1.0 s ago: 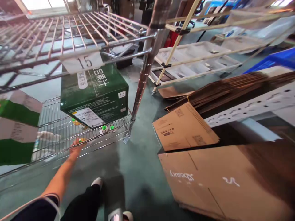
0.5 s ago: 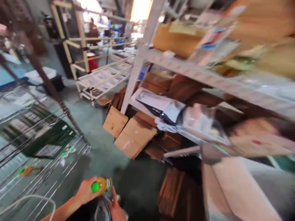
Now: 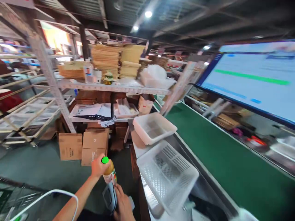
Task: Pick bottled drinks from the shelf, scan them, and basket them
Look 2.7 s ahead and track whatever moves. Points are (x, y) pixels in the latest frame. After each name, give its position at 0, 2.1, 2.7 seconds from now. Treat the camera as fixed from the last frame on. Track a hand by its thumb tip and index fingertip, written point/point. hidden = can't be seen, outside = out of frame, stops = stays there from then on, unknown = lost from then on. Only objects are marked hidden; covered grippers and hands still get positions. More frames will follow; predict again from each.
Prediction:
yellow juice bottle with green cap: (109, 172) (173, 145) (162, 138)
gray handheld barcode scanner: (110, 198) (187, 188) (186, 175)
left hand: (109, 160)/(104, 162) (173, 137)/(168, 134) (161, 113)/(164, 121)
right hand: (117, 213)/(111, 185) (179, 185)/(180, 180) (179, 177)/(176, 170)

